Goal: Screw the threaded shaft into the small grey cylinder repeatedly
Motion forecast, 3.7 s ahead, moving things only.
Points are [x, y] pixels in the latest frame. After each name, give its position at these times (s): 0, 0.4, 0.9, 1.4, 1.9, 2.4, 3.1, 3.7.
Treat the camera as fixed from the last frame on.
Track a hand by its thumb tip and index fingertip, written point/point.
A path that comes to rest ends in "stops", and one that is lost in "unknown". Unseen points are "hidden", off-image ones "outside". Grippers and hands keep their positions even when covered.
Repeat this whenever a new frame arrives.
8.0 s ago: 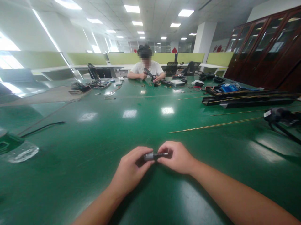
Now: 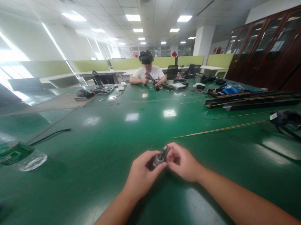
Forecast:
left hand: [164, 164]/[162, 157] [160, 164]/[162, 153] [160, 165]/[161, 157] [160, 165]/[162, 158] [160, 165]/[162, 159] [160, 164]/[160, 158] [158, 162]/[158, 156] [155, 161]/[155, 154]
right hand: [168, 164]/[164, 150] [169, 165]/[164, 152] [169, 165]/[164, 156] [167, 165]/[164, 162] [167, 165]/[164, 162] [166, 165]/[165, 161] [166, 161]/[165, 160] [167, 159]/[167, 157]

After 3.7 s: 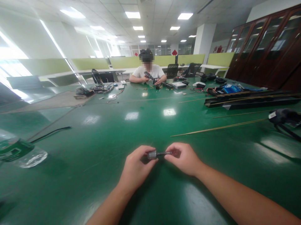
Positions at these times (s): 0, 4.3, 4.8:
right hand: [166, 157]/[166, 155] [162, 164]/[171, 168] unknown

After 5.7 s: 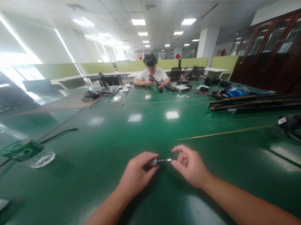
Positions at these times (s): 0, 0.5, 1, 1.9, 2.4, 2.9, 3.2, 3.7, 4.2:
left hand: [156, 166]/[159, 159] [161, 168]/[158, 162] [157, 171]/[158, 164] [160, 174]/[159, 164] [159, 173]/[159, 165] [160, 173]/[160, 165] [160, 172]/[159, 165] [158, 171]/[158, 164] [157, 170]/[157, 162]
right hand: [174, 163]/[173, 156] [166, 173]/[162, 157] [173, 174]/[164, 162] [169, 173]/[164, 164] [167, 172]/[163, 167] [167, 172]/[164, 168] [167, 170]/[165, 167] [167, 170]/[166, 166] [168, 168]/[167, 165]

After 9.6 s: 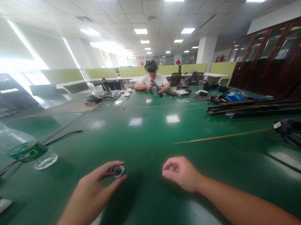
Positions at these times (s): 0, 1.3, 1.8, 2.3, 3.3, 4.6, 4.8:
small grey cylinder with threaded shaft: [118, 171] [156, 165] stops
left hand: [124, 175]/[121, 165] [159, 169]/[160, 161] [161, 169]/[163, 160] [159, 169]/[160, 162] [161, 170]/[162, 163] [159, 169]/[161, 163] [158, 169]/[160, 163]
right hand: [162, 175]/[163, 174] [168, 162]/[168, 163] [169, 171]/[165, 162] [169, 173]/[164, 163] [167, 170]/[164, 165] [167, 170]/[166, 166] [166, 169]/[166, 165]

